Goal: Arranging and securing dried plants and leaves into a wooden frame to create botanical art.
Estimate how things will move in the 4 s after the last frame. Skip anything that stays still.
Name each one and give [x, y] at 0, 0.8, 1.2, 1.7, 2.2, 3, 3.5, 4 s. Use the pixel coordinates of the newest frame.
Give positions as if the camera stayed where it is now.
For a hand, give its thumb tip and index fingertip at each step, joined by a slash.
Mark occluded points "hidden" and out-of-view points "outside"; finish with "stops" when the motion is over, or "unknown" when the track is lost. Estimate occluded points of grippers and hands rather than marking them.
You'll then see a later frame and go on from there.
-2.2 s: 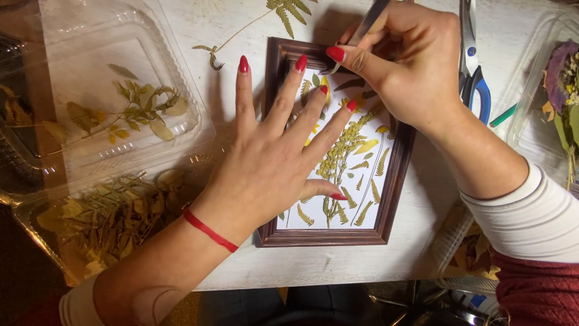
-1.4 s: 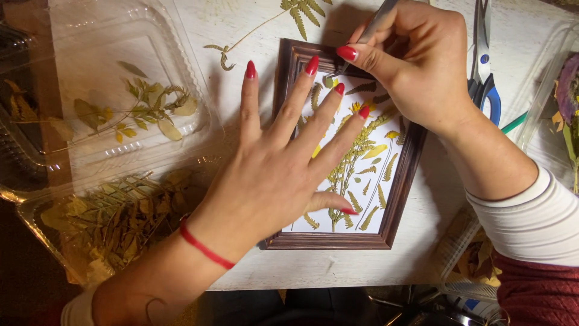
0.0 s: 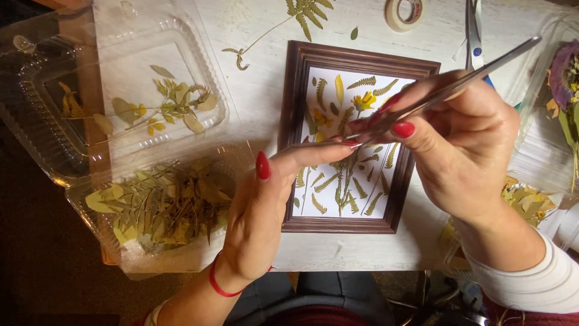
metal tweezers: [443, 92] [439, 106] [445, 111] [437, 116] [443, 140] [413, 56] [334, 21] [335, 23]
left hand: [257, 158]/[340, 155] [254, 163]/[338, 154] [252, 164]/[336, 154] [250, 165]/[335, 156] [253, 163]/[334, 150] [243, 181]/[285, 113] [310, 178]/[312, 113] [310, 180]/[321, 110]
right hand: [407, 119]/[406, 102] [389, 130]/[399, 125] [399, 122]/[408, 117] [392, 131]/[400, 127] [387, 134]/[405, 130] [395, 65]/[407, 78] [329, 48]/[329, 35] [327, 47]/[330, 37]

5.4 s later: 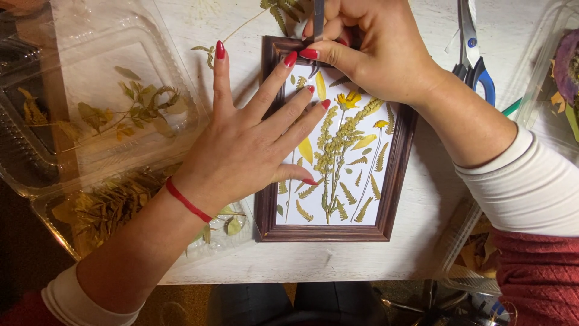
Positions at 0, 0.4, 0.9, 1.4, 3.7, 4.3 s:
metal tweezers: [318, 20] [318, 20] [319, 21] [322, 20] outside outside
left hand: [312, 188]/[323, 106] [312, 187]/[323, 105] [313, 187]/[322, 105] [311, 186]/[319, 105] [342, 135]/[341, 45] [348, 117]/[349, 26]
right hand: [311, 49]/[322, 45] [313, 50]/[319, 43] [312, 50]/[317, 43] [315, 51]/[320, 43] outside outside

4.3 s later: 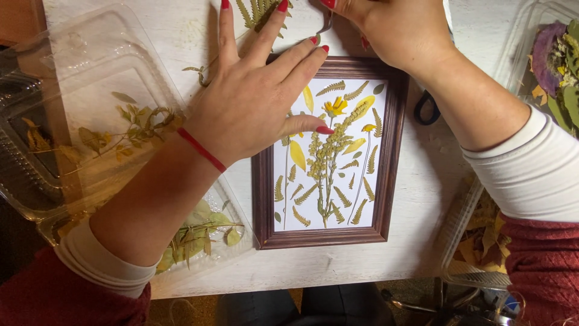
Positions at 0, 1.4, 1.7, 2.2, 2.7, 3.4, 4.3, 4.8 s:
metal tweezers: [329, 14] [304, 38] [306, 41] [304, 44] [301, 43] [335, 92] [288, 134] [290, 133]
small oval green leaf: [318, 40] [298, 99] stops
left hand: [327, 133]/[321, 48] [296, 199]/[297, 127] [298, 196]/[299, 125] [301, 198]/[298, 122] [302, 197]/[297, 119] [307, 213]/[298, 129] [265, 265]/[233, 180] [261, 267]/[231, 184]
right hand: outside/[343, 12] [295, 68]/[300, 55] [303, 69]/[308, 60] [301, 73]/[307, 65] [295, 72]/[310, 64] [340, 114]/[356, 111] [306, 147]/[294, 107] [310, 144]/[309, 128]

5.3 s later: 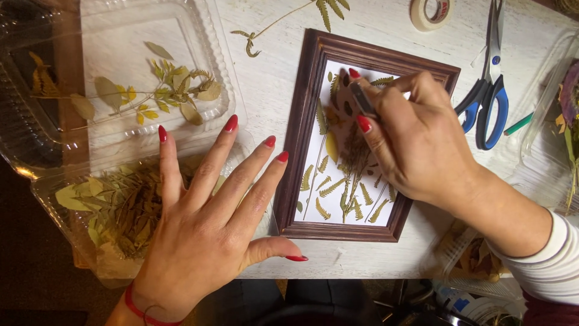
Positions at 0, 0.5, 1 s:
metal tweezers: [363, 100] [352, 119] [506, 52]
left hand: [303, 257]/[275, 164] [313, 262]/[288, 166] [314, 266]/[289, 172]
right hand: [367, 126]/[372, 106] [357, 141]/[354, 95] [468, 86]/[461, 101]

